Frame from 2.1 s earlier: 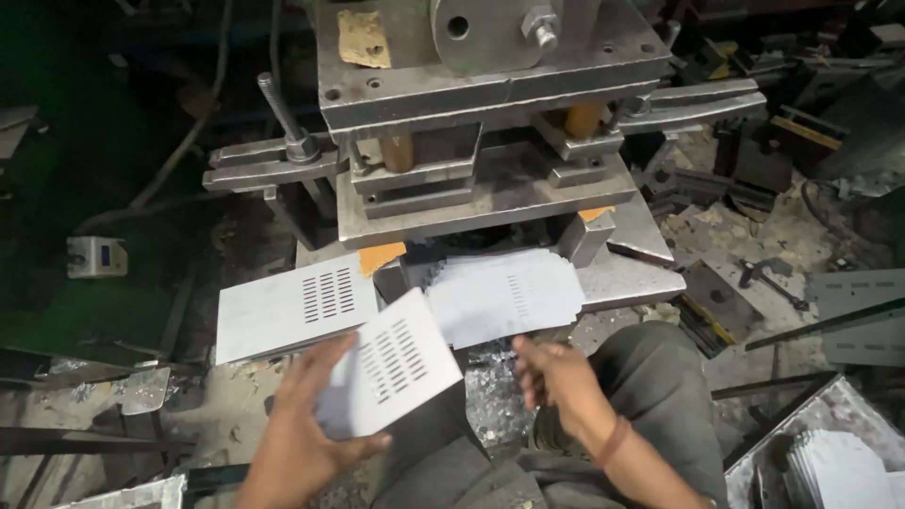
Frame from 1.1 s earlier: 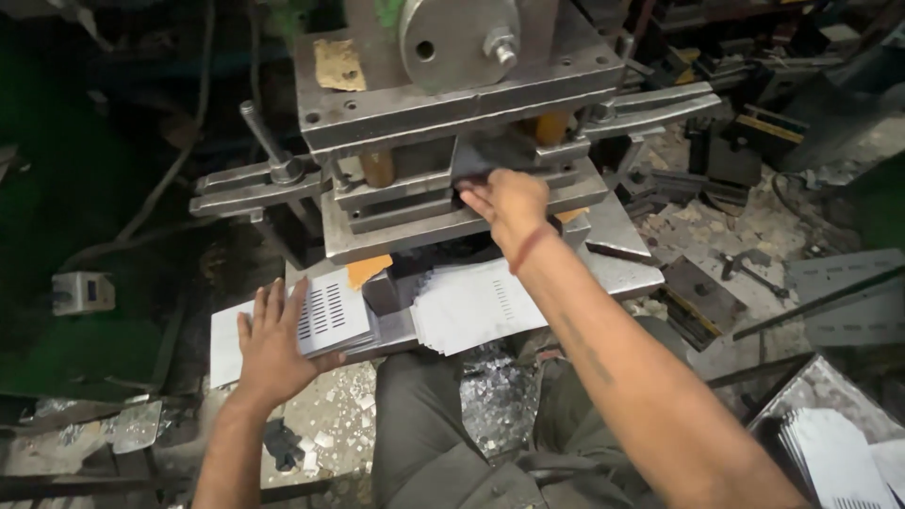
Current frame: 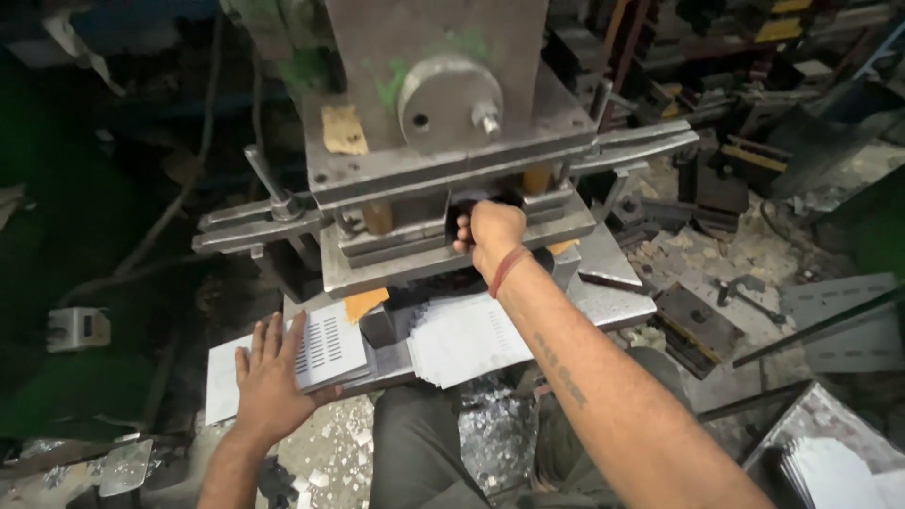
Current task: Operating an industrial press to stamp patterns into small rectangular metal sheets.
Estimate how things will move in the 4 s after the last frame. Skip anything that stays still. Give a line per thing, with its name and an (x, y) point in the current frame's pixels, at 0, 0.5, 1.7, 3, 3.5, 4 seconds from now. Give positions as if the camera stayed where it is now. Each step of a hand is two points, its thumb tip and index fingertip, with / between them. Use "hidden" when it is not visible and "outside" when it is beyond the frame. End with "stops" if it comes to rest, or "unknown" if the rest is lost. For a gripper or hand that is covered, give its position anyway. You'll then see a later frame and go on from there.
slotted metal sheet: (481, 198) (483, 193) (471, 342) (471, 342) (471, 342) hidden
slotted metal sheet: (296, 361) (290, 360) (472, 277) (481, 199) (471, 261) (474, 350)
slotted metal sheet: hidden hidden (295, 354) (296, 352) (260, 366) (420, 348)
left hand: (341, 395)/(299, 314) (300, 406)/(289, 321) (340, 360)/(302, 295) (278, 416)/(270, 322) (249, 442)/(220, 346) (419, 426)/(370, 328)
right hand: (482, 212)/(467, 209) (489, 206)/(473, 210) (519, 292)/(503, 294) (478, 214)/(463, 209) (511, 275)/(502, 284) (475, 398)/(475, 409)

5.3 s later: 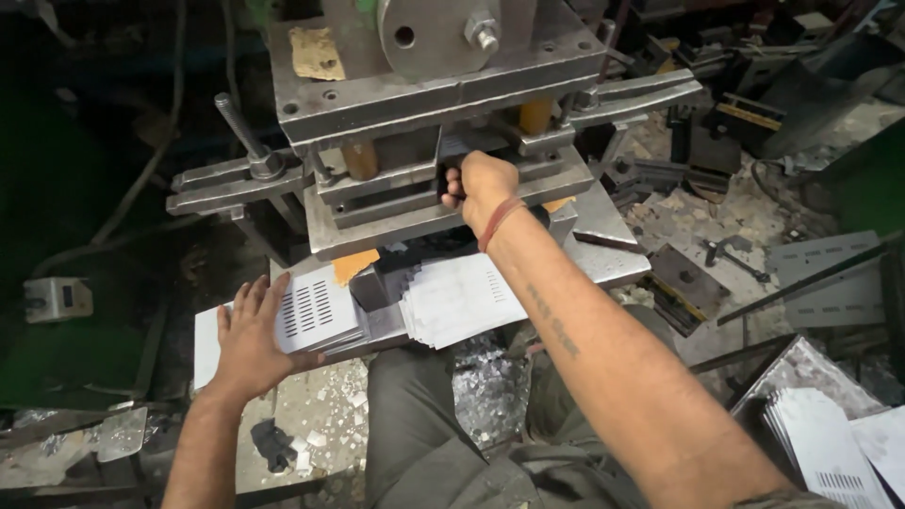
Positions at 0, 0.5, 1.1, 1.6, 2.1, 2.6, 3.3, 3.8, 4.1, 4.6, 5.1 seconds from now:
slotted metal sheet: (464, 148) (463, 144) (461, 245) (466, 293) stops
slotted metal sheet: (290, 315) (271, 317) (261, 322) (244, 332) (200, 354) (219, 339) (218, 344) (235, 329) (215, 326) (427, 258) (462, 152)
left hand: (326, 363)/(287, 276) (278, 376)/(261, 288) (268, 379)/(254, 295) (261, 381)/(227, 286) (130, 397)/(130, 397) (154, 375)/(153, 373) (237, 389)/(206, 306) (254, 384)/(243, 288) (245, 400)/(203, 306) (303, 324)/(260, 274) (331, 305)/(294, 275)
right hand: (473, 164)/(454, 168) (471, 161)/(449, 168) (496, 259)/(495, 280) (484, 346)/(482, 363) (479, 365)/(475, 377) (477, 378)/(470, 385) (472, 387)/(466, 397) (472, 386)/(466, 395) (430, 412)/(420, 406) (474, 287)/(459, 287) (476, 178)/(465, 170)

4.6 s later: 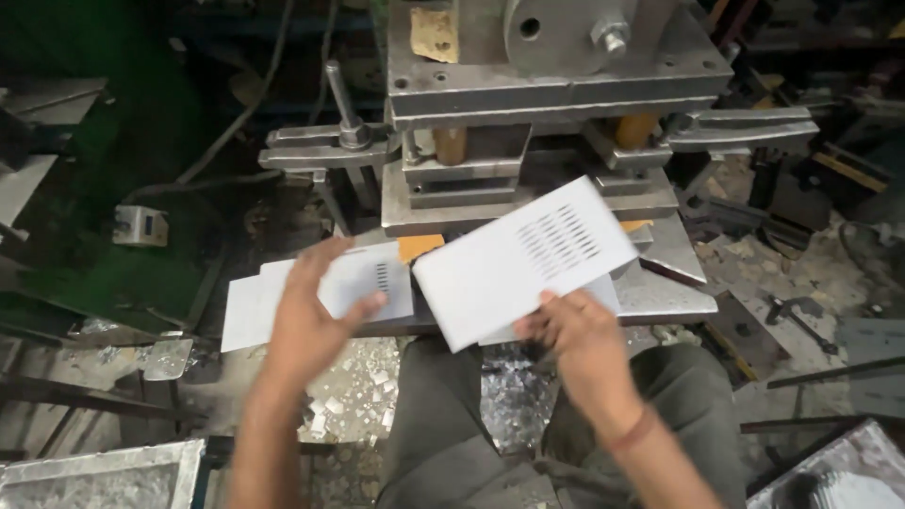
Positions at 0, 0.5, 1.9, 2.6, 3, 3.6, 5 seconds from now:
slotted metal sheet: (523, 263) (572, 166) (574, 157) (572, 160) (562, 232) (598, 303) (598, 303)
slotted metal sheet: (346, 284) (346, 284) (346, 284) (357, 291) (357, 292) (495, 311) (567, 154)
slotted metal sheet: hidden hidden hidden hidden hidden (320, 302) (337, 288)
left hand: (378, 301)/(349, 244) (398, 288)/(368, 252) (399, 285)/(369, 251) (330, 352)/(332, 267) (315, 353)/(322, 257) (466, 381)/(443, 268) (355, 330)/(328, 250)
right hand: (548, 302)/(532, 298) (569, 194)/(556, 184) (571, 174)/(551, 178) (568, 171)/(545, 171) (575, 267)/(556, 250) (491, 363)/(478, 355) (564, 178)/(548, 177)

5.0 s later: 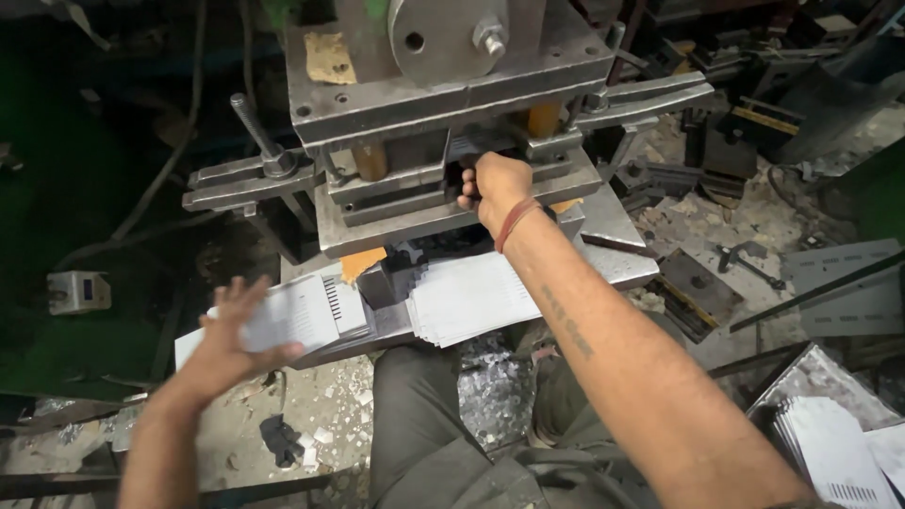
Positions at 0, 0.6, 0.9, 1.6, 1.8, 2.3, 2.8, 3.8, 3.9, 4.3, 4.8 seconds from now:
slotted metal sheet: (478, 144) (475, 145) (481, 260) (468, 297) (468, 297) (468, 297) (468, 297) (468, 297) (468, 297) (468, 297) hidden
slotted metal sheet: (276, 320) (196, 366) (164, 381) (465, 218) (476, 173) (476, 140) (472, 142) (474, 143) (474, 140) (481, 146) (486, 288)
stained slotted metal sheet: hidden (294, 313) (294, 313) (294, 313) (294, 313) (294, 313) (297, 310) (272, 330) (272, 328) (282, 330) (260, 336)
left hand: (306, 356)/(265, 282) (132, 402)/(109, 411) (74, 445)/(72, 419) (401, 232)/(401, 225) (404, 221)/(404, 217) (374, 315)/(377, 286) (288, 380)/(274, 280) (252, 360)/(243, 284) (250, 357)/(223, 299) (217, 387)/(225, 406) (180, 403)/(188, 401)
right hand: (486, 167)/(469, 168) (482, 159)/(468, 160) (526, 288)/(512, 285) (508, 236)/(499, 240) (499, 188)/(492, 194) (481, 166)/(464, 163) (476, 163)/(458, 164) (479, 162)/(462, 158) (480, 165)/(463, 157) (486, 164)/(473, 170) (522, 320)/(509, 327)

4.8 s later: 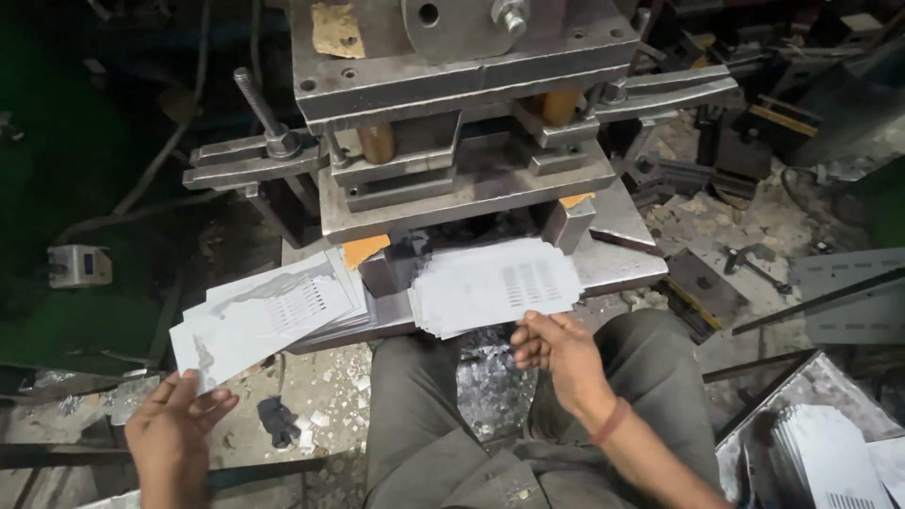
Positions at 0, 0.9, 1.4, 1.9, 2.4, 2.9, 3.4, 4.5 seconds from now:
slotted metal sheet: (498, 283) (479, 288) (479, 288) (479, 288) (479, 288) (479, 288) hidden hidden
stained slotted metal sheet: (269, 317) (416, 266) (487, 167) (498, 134) (497, 137) (496, 132) (499, 279) (489, 286)
slotted metal sheet: hidden (270, 329) (270, 329) (270, 329) (270, 329) (269, 323) (258, 316) (506, 142)
left hand: (185, 378)/(192, 377) (341, 316)/(344, 304) (401, 216)/(415, 208) (441, 341)/(446, 316) (290, 366)/(286, 345) (204, 393)/(210, 395) (183, 413)/(189, 382) (422, 276)/(427, 253)
right hand: (532, 317)/(519, 324) (460, 316)/(447, 304) (512, 189)/(504, 192) (505, 159)/(491, 149) (499, 159)/(485, 151) (496, 151)/(478, 153) (529, 301)/(520, 326) (507, 162)/(494, 170)

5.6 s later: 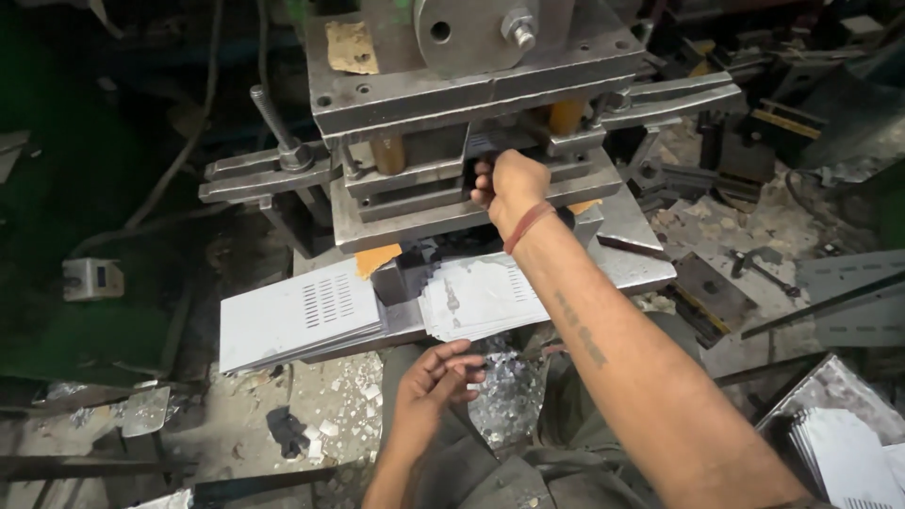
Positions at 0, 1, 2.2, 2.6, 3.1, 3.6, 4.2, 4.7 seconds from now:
slotted metal sheet: (495, 140) (485, 146) (482, 310) (482, 310) (482, 310) (482, 310) (482, 310) hidden
slotted metal sheet: (300, 312) (287, 315) (469, 253) (493, 220) (499, 140) (487, 143) (490, 147) (494, 284)
slotted metal sheet: hidden hidden (282, 328) (282, 328) (282, 328) (282, 328) (297, 311) (281, 321)
left hand: (459, 370)/(466, 345) (297, 376)/(280, 273) (461, 328)/(401, 244) (419, 362)/(377, 291) (422, 391)/(390, 323) (374, 367)/(364, 324) (261, 376)/(256, 276) (279, 403)/(241, 316)
right hand: (506, 165)/(487, 160) (500, 157)/(479, 157) (516, 269)/(501, 276) (539, 232)/(528, 232) (506, 160)/(488, 157) (493, 164)/(476, 163) (495, 163)/(477, 155) (533, 308)/(520, 311)

